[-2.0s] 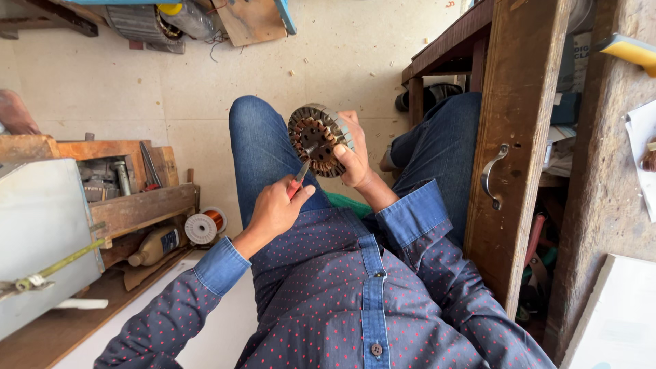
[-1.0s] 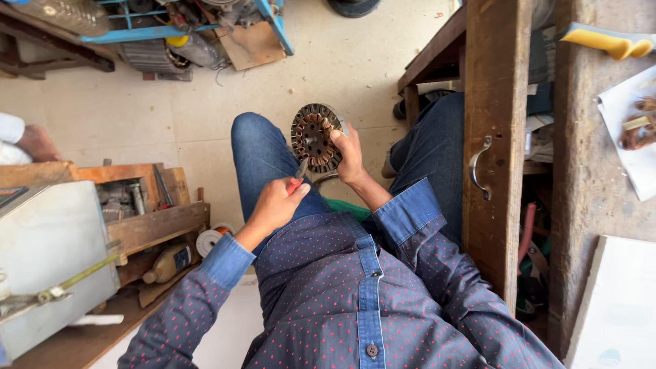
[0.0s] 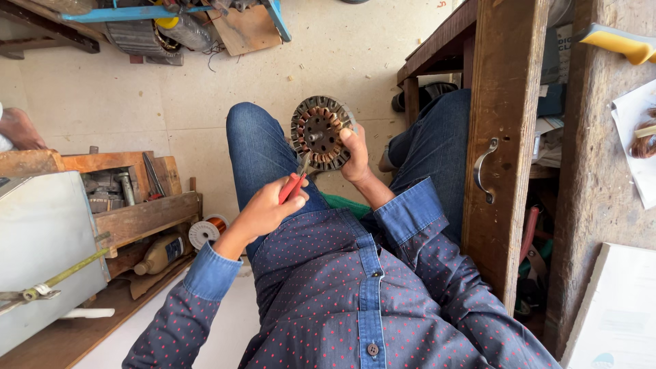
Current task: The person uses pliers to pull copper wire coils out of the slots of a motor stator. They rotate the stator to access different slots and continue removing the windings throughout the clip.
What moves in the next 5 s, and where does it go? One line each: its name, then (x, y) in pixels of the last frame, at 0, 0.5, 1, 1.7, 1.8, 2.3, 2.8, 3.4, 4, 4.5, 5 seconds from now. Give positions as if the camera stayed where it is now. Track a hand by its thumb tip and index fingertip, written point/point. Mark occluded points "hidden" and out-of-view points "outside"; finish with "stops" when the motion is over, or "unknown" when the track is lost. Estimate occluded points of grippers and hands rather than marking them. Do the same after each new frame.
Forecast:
motor stator with copper windings: (323, 133) (321, 136) (321, 136) (313, 133) (315, 124) (324, 105) (322, 96) (326, 105) (330, 114) (349, 90) (344, 106)
red-handled cutting pliers: (294, 182) (293, 181) (297, 178) (288, 176) (292, 174) (533, 199) (613, 201) stops
yellow-and-black tin snips: (631, 45) (631, 45) (631, 45) (631, 45) (631, 45) (631, 45) (631, 45) (595, 28) outside (324, 39) (280, 180)
left hand: (304, 198)/(306, 188) (300, 188)/(295, 194) (306, 186)/(297, 197) (299, 179)/(296, 194) (302, 176)/(302, 187) (506, 207)/(511, 190) (547, 134)/(572, 113) outside outside (270, 66)/(254, 41) (270, 196)/(274, 180)
right hand: (347, 132)/(325, 118) (333, 145)/(331, 133) (333, 147)/(328, 135) (339, 133)/(323, 111) (342, 122)/(317, 104) (344, 95)/(318, 88) (343, 82)/(317, 77) (341, 77)/(314, 74) (357, 75)/(322, 71) (383, 82)/(363, 69) (378, 96)/(349, 85)

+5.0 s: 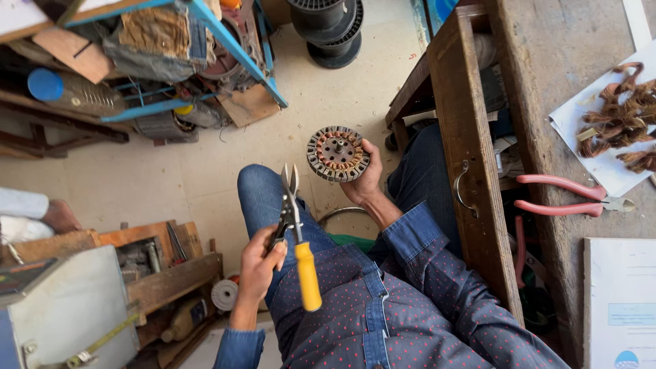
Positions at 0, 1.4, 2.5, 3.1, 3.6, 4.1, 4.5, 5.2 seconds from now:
motor stator with copper windings: (338, 154) (341, 156) (325, 182) (324, 175) (337, 159) (336, 161) (337, 161) (349, 154)
yellow-and-black tin snips: (290, 228) (301, 223) (281, 189) (280, 186) (289, 239) (302, 241) (304, 240) (308, 226)
left hand: (283, 244)/(285, 229) (273, 217)/(312, 230) (305, 200)/(291, 179) (305, 203)/(288, 176) (291, 276)/(293, 227) (301, 277)/(310, 229) (302, 275)/(315, 228) (308, 252)/(307, 208)
right hand: (367, 141)/(340, 136) (373, 148)/(339, 137) (349, 143)/(310, 163) (353, 147)/(320, 153) (370, 143)/(339, 140) (367, 146)/(336, 142) (367, 152)/(343, 145) (383, 148)/(357, 134)

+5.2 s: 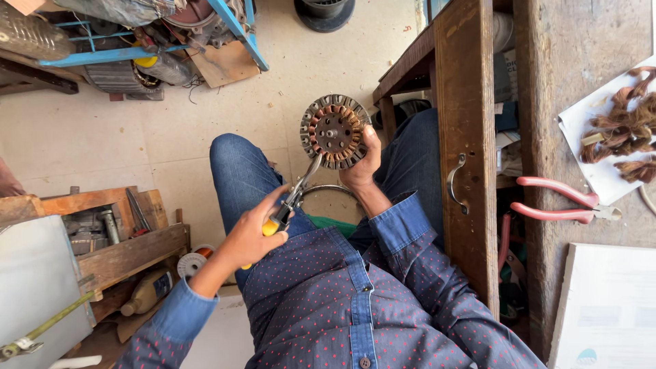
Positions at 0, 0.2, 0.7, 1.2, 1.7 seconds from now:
left hand: (285, 233)/(286, 186) (299, 240)/(283, 222) (292, 225)/(270, 231) (290, 220)/(278, 227) (275, 235)/(281, 207)
right hand: (372, 128)/(345, 111) (370, 134)/(339, 116) (375, 141)/(355, 118) (373, 143)/(354, 122) (374, 132)/(352, 113)

